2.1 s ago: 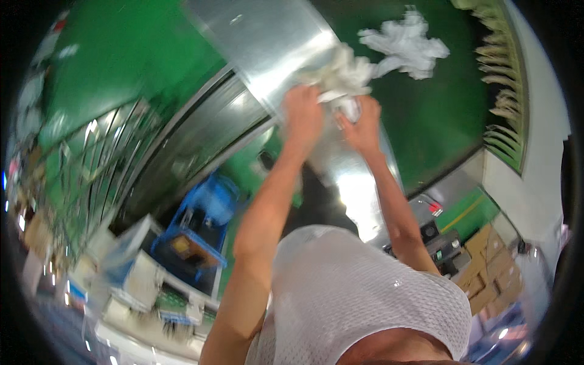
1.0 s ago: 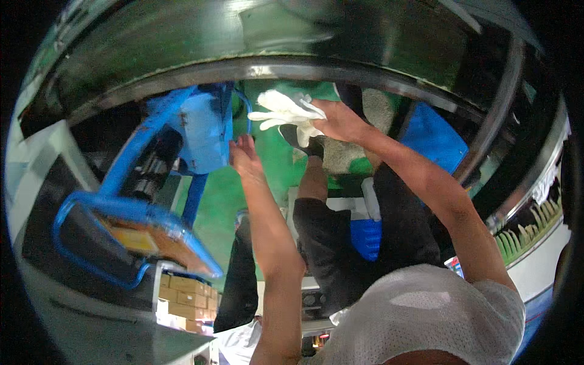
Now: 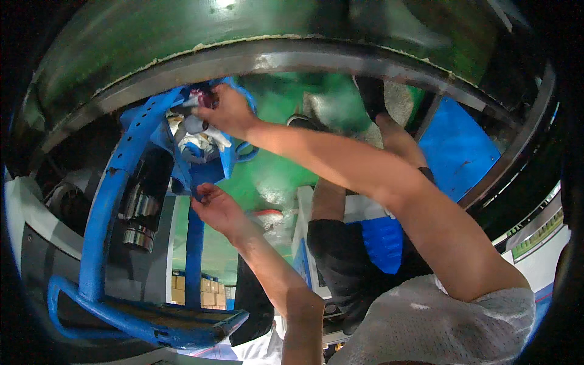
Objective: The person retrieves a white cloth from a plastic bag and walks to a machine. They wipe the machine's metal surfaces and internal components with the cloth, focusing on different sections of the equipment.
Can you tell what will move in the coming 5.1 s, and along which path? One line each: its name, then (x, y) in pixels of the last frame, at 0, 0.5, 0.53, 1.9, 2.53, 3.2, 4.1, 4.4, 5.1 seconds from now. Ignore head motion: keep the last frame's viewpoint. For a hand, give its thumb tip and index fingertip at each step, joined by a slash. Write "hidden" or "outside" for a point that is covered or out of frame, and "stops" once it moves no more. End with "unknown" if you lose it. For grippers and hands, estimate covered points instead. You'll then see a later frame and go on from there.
off-white used rag: (199, 133) hidden hidden hidden hidden hidden hidden hidden (208, 88)
white cloth: (545, 173) (545, 173) (545, 173) (511, 206) (473, 226) (490, 233) (503, 239) (503, 239) hidden
white cloth: hidden hidden hidden (529, 216) (528, 217) (552, 238) (446, 276) (358, 146) (292, 120)
blue metal box lid: (177, 157) (213, 145) (213, 145) (213, 145) (213, 145) (213, 145) (213, 145) (213, 145) (183, 129)
left hand: (191, 197)/(197, 193) (226, 169)/(233, 156) (234, 167)/(242, 156) (522, 234)/(523, 215) (537, 223)/(538, 203) unknown
right hand: (197, 111)/(210, 98) (297, 138)/(298, 123) (319, 145)/(318, 128) (521, 232)/(516, 231) (473, 249)/(469, 244) (474, 245)/(488, 243) (452, 275)/(442, 265) (363, 137)/(355, 128) (291, 115)/(288, 109)

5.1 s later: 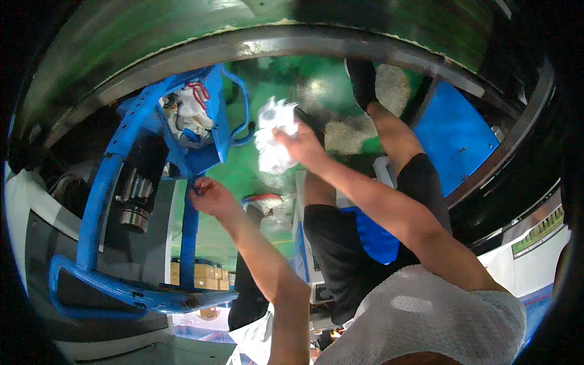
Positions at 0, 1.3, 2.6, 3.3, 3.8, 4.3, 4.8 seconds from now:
white cloth: hidden (505, 245) (485, 239) (461, 254) (465, 249) (476, 247) (479, 250)
translucent plastic jug: hidden hidden hidden hidden hidden (389, 191) (369, 188)
blue metal box lid: (174, 149) hidden (160, 91) stops
left hand: (188, 187)/(194, 186) (484, 281)/(505, 261) (483, 252)/(483, 257) (460, 271)/(466, 265) (468, 262)/(470, 262) (474, 261)/(479, 255) (479, 262)/(482, 257)
right hand: (273, 131)/(272, 123) (484, 272)/(490, 271) (403, 246)/(400, 240) (372, 213)/(370, 208) (355, 216)/(355, 214) (393, 194)/(387, 190) (366, 184)/(366, 193)

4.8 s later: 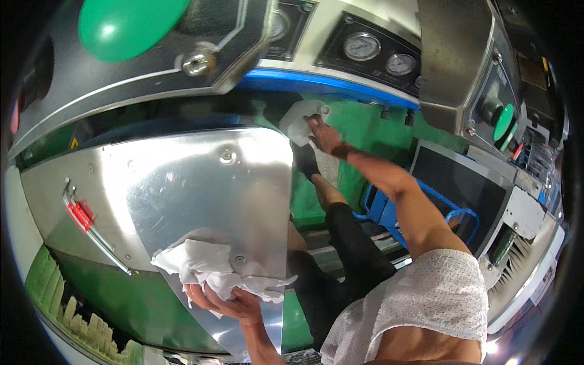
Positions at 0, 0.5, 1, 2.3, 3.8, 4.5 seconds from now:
white cloth: (210, 268) (214, 262) (223, 281) (210, 285) (219, 295) (219, 295)
translucent plastic jug: (303, 121) (321, 136) (406, 274) (340, 302) (330, 285) (332, 293)
small jug cap: (324, 109) (344, 120) (404, 249) hidden (220, 286) (230, 289)
left hand: (232, 289)/(202, 282) (232, 269)/(203, 269) (245, 267)/(218, 255) (232, 301)/(209, 291) (226, 289)/(213, 277) (231, 290)/(220, 281)
right hand: (309, 134)/(306, 115) (333, 141)/(334, 143) (424, 280)/(419, 263) (314, 310)/(333, 286) (289, 288)/(293, 275) (285, 289)/(301, 283)

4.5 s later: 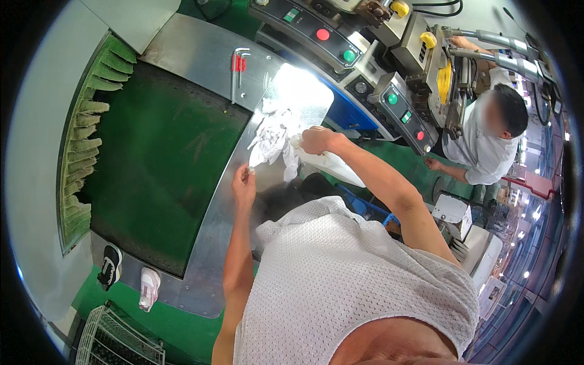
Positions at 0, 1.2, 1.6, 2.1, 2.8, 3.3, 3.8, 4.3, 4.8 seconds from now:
translucent plastic jug: (328, 160) (334, 148) (331, 153) (331, 158) (327, 158) (331, 151) (330, 153) (336, 158) (355, 173)
small jug cap: (250, 172) (247, 181) (247, 183) (247, 183) (251, 170) (249, 174) (251, 172) (322, 144) (331, 151)
left hand: (252, 172)/(247, 164) (249, 183)/(243, 176) (248, 185)/(243, 178) (250, 183)/(245, 175) (255, 171)/(249, 162) (253, 175)/(246, 167) (253, 173)/(247, 165) (318, 149)/(316, 135) (340, 169)/(346, 153)
right hand: (309, 148)/(315, 152) (308, 130)/(319, 135) (301, 136)/(314, 140) (303, 144)/(314, 148) (298, 145)/(309, 149) (306, 132)/(313, 136) (301, 133)/(315, 140) (334, 161)/(340, 162) (353, 179)/(354, 178)

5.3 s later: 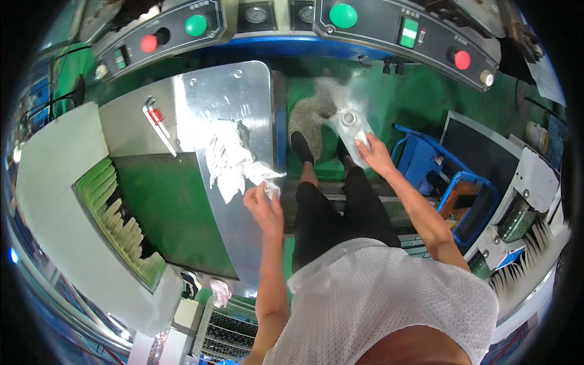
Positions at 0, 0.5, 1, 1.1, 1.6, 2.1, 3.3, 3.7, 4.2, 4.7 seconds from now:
white cloth: (233, 160) (225, 152) (226, 155) (224, 158) (224, 155) (222, 161) (216, 147) (209, 161) hidden outside
translucent plastic jug: (354, 134) (323, 80) (303, 64) (298, 66) hidden hidden hidden hidden hidden hidden
small jug cap: (349, 118) (341, 83) (320, 64) (315, 64) hidden hidden hidden hidden hidden hidden
left hand: (273, 194)/(265, 185) (259, 182)/(247, 178) (259, 191)/(258, 189) (260, 192)/(258, 188) (254, 174)/(242, 170) (248, 186)/(226, 179) (252, 232)/(237, 226) (248, 237)/(235, 230) (248, 185)/(232, 177) (273, 171)/(259, 164)
right hand: (354, 143)/(358, 143) (322, 77)/(318, 75) (295, 63)/(295, 60) (293, 67)/(292, 65) (265, 161)/(254, 149) (243, 160)/(224, 148) (230, 172)/(214, 150) (216, 171)/(210, 155) unknown

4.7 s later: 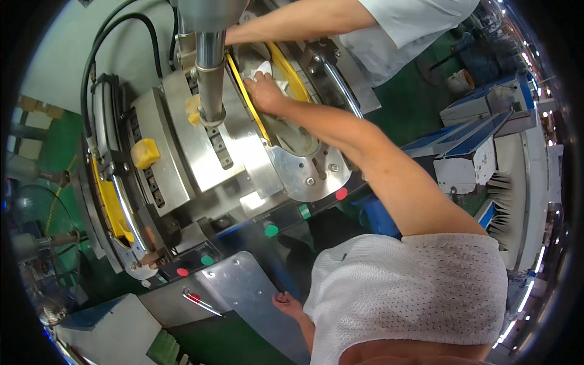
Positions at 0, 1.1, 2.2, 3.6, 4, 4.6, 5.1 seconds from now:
white cloth: (267, 80) (292, 126) (297, 128) (279, 117) (285, 130) (284, 135) (279, 119)
left hand: (285, 292)/(274, 293) (302, 286)/(297, 285) (290, 314)/(289, 313) (289, 302)/(287, 302) (300, 291)/(295, 290) (297, 286)/(294, 284) (303, 294)/(300, 293)
right hand: (253, 95)/(249, 86) (294, 140)/(293, 134) (296, 123)/(290, 122) (280, 123)/(280, 119) (278, 136)/(285, 129) (284, 140)/(284, 134) (268, 110)/(269, 117)

